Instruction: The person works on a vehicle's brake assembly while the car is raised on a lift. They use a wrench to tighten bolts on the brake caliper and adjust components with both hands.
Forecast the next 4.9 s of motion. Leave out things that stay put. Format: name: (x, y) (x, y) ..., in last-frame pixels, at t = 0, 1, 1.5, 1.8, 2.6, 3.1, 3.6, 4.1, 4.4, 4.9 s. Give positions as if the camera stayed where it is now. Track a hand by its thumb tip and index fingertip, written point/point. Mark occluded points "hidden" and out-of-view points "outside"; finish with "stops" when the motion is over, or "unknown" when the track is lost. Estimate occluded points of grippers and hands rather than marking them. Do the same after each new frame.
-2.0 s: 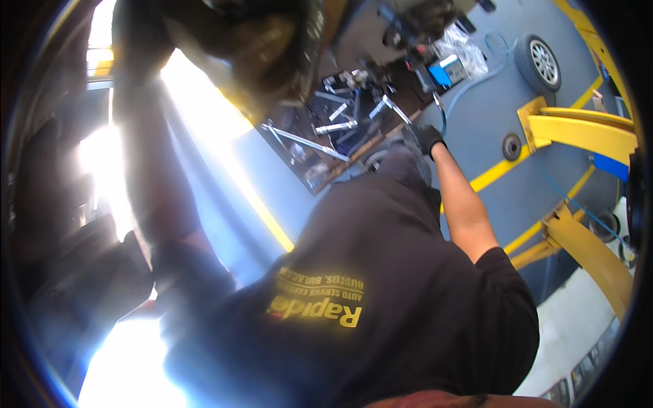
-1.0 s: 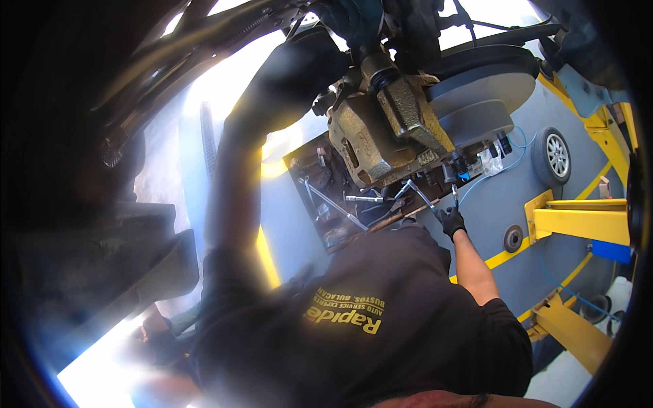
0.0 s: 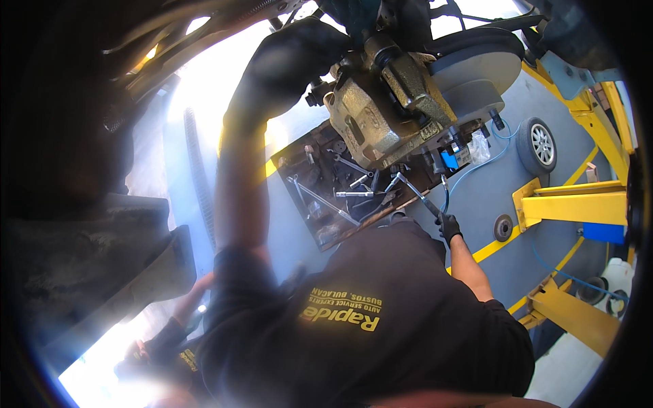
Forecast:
long screwdriver with dark handle: hidden hidden hidden (393, 190) (335, 196) (330, 186) (320, 182) (327, 179) (319, 179) (324, 189)
right hand: (439, 212)/(441, 219) (379, 188)/(382, 186) (371, 180)/(382, 172) (390, 204)/(390, 204) (341, 241)/(337, 188) (307, 233)/(340, 161) (291, 248)/(332, 155) (295, 253)/(324, 169) (288, 245)/(320, 162) (301, 244)/(335, 167)

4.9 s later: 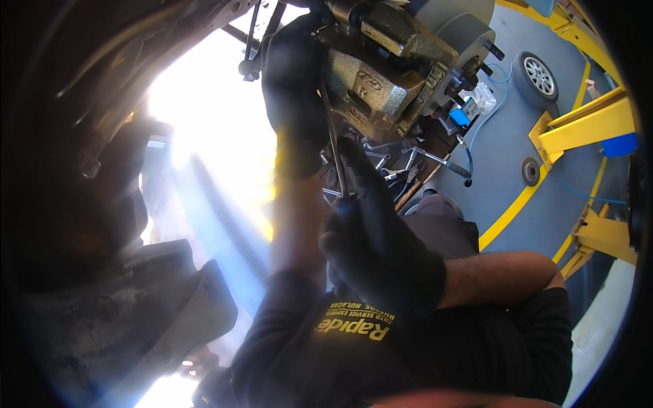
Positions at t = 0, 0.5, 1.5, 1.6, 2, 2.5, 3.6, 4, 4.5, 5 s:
long screwdriver with dark handle: (340, 173) (336, 167) (337, 168) (331, 170) (333, 165) (337, 155) (338, 152) (340, 168) (383, 170) (425, 211)
left hand: (326, 50)/(333, 33) (319, 49)/(321, 32) (309, 49)/(315, 22) (310, 50)/(316, 24) (312, 50)/(317, 25) (307, 49)/(315, 27) (307, 49)/(307, 26) (304, 49)/(309, 30) (313, 48)/(310, 31) (305, 40)/(309, 31)
right hand: (332, 240)/(343, 148) (331, 235)/(347, 147) (332, 233)/(341, 147) (324, 235)/(336, 147) (322, 227)/(339, 140) (336, 211)/(340, 135) (336, 210)/(342, 136) (339, 226)/(345, 152) (397, 221)/(389, 153) (445, 252)/(429, 204)

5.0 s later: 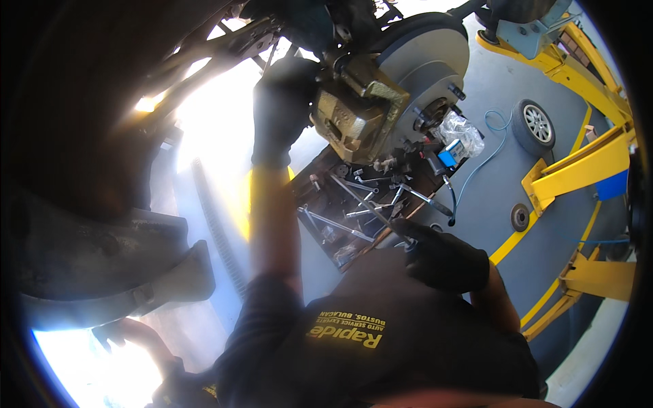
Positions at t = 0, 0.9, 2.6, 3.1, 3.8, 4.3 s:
long screwdriver with dark handle: (386, 221) (572, 149) (521, 186) (406, 187) (389, 201) (389, 201)
left hand: (309, 76)/(314, 68) (560, 114)/(561, 110) (440, 238)/(431, 231) (411, 334)/(405, 339) (325, 298)/(326, 304) (338, 271)/(338, 274)
right hand: (410, 269)/(396, 223) (556, 176)/(557, 161) (526, 205)/(521, 193) (421, 195)/(411, 183) (416, 261)/(419, 257) (430, 205)/(433, 199)

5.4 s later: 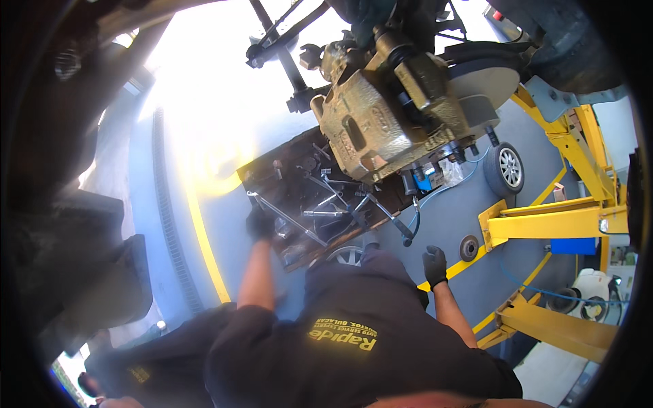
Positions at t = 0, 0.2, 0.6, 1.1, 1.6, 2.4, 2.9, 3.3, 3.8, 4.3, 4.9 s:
chrome offset ring wrench: (259, 204) (295, 191) (475, 44) outside outside outside outside outside outside outside outside
left hand: (269, 209)/(266, 210) (294, 212)/(292, 203) (407, 90)/(413, 28) (363, 19)/(375, 17) (345, 50)/(360, 22) (363, 63)/(368, 52) (356, 49)/(371, 27) (359, 40)/(371, 24) (375, 45)/(374, 29) (372, 41)/(376, 25) (370, 42)/(378, 29)
right hand: (423, 253)/(428, 247) (397, 240)/(397, 222) (560, 32)/outside (555, 10)/outside outside unknown

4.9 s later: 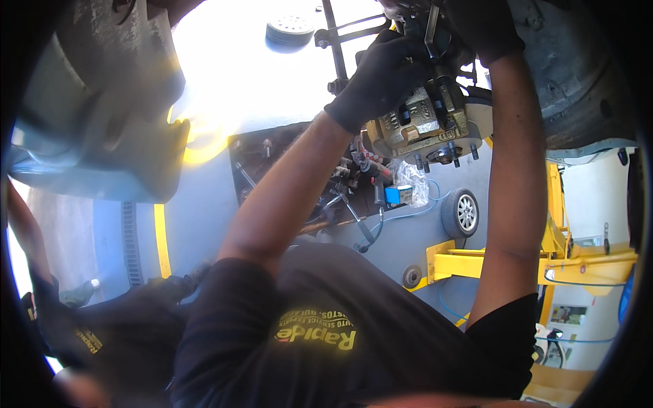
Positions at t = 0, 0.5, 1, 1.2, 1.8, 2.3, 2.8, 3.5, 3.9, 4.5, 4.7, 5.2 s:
chrome offset ring wrench: (434, 15) (470, 46) (444, 12) (461, 33) (441, 11) (465, 38) (462, 44) (440, 12) (461, 41) (442, 13) (456, 30) (453, 29)
right hand: outside (489, 53)/(482, 34) outside (487, 30)/(482, 10) outside (483, 38)/(478, 21) (476, 53)/(472, 35) outside (472, 39)/(468, 20) outside (469, 8)/(464, 14) (455, 3)/(456, 6)

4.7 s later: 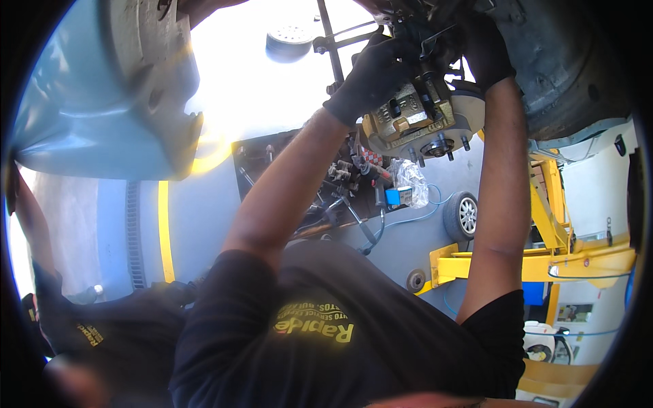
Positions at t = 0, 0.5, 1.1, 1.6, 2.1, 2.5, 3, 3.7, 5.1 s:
chrome offset ring wrench: (443, 32) (439, 30) (436, 25) (441, 34) (427, 25) (441, 47) (416, 29) (444, 46) (418, 33)
left hand: (412, 68)/(416, 58) (413, 67)/(417, 59) (414, 68)/(416, 58) (414, 72)/(416, 59) (416, 72)/(413, 62) (417, 75)/(417, 59) (419, 80)/(419, 59) (412, 79)/(417, 57) (404, 82)/(406, 63)
right hand: (453, 9)/(450, 16) (440, 6)/(442, 8) (443, 13)/outside (458, 15)/(450, 14) outside (453, 22)/(443, 25) outside (453, 32)/(445, 37) (446, 2)/outside

